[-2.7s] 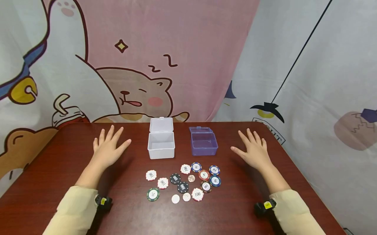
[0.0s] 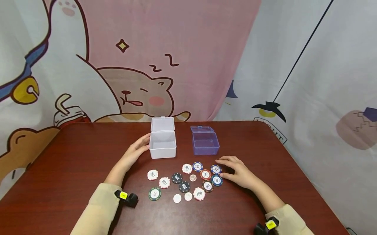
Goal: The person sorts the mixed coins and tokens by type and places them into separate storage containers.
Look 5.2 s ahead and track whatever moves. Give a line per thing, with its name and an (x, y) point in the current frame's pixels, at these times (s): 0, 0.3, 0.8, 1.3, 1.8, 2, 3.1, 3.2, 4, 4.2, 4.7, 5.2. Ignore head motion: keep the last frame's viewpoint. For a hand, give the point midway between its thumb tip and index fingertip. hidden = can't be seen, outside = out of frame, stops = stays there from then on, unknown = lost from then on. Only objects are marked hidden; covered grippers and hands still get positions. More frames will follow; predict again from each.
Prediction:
blue and white poker chip: (216, 169) (216, 169) (216, 169) (217, 170) (219, 169) (218, 168) (199, 168) (197, 168) (182, 152) (177, 148) (170, 141) (167, 140)
right hand: (222, 169) (221, 169) (220, 171) (221, 171) (222, 170) (222, 169) (203, 170) (201, 170) (185, 154) (181, 150) (173, 143) (170, 141)

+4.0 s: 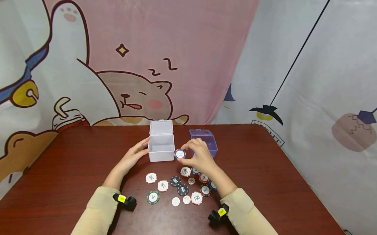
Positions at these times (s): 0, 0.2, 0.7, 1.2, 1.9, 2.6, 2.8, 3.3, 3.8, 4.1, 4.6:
blue and white poker chip: (180, 154) (176, 151) (168, 144) (166, 142) hidden hidden hidden hidden hidden hidden hidden
right hand: (184, 156) (180, 152) (172, 146) (169, 144) (169, 144) (167, 149) (165, 154) (158, 166) (154, 174) (154, 176) (153, 179)

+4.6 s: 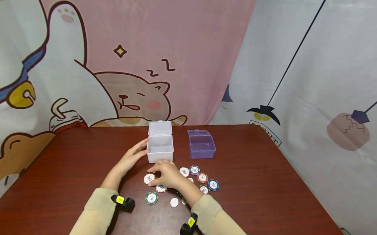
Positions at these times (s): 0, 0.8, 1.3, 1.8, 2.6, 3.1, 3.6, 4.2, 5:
white poker chip with red marks: (150, 179) (150, 178) (151, 174) (154, 166) (163, 147) (164, 143) (164, 144) (164, 147) (164, 150)
right hand: (151, 179) (152, 179) (153, 176) (157, 167) (165, 147) (166, 144) (166, 145) (166, 144) (163, 164)

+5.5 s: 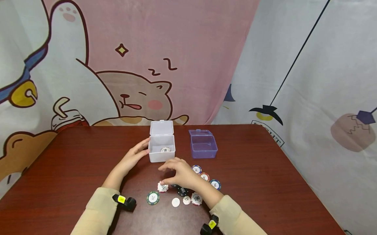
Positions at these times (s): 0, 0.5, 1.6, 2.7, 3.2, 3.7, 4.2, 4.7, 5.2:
white poker chip with red marks: (163, 187) (163, 187) (163, 186) (166, 172) (167, 159) (167, 150) (166, 143) stops
right hand: (163, 177) (162, 186) (164, 189) (167, 173) (167, 161) (168, 151) (168, 144) stops

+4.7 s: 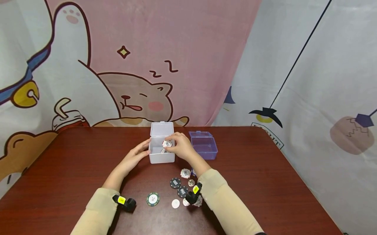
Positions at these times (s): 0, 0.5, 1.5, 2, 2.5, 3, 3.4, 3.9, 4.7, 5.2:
black poker chip: (175, 183) (175, 183) (175, 183) (175, 183) (175, 183) (176, 183) (175, 183) (175, 183) (174, 167) (171, 155)
right hand: (168, 145) (169, 144) (169, 160) (172, 172) (175, 180) (176, 184) (176, 184) (176, 184) (175, 169) (173, 156)

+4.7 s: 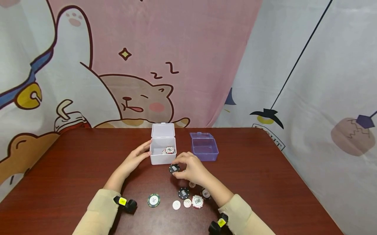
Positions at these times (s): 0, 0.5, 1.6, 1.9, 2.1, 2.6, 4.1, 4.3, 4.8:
black poker chip: (174, 168) (172, 156) (167, 145) (167, 145) (167, 145) (168, 152) stops
right hand: (176, 170) (173, 157) (169, 145) (169, 145) (169, 145) (169, 146) (177, 172) (180, 177) (183, 187)

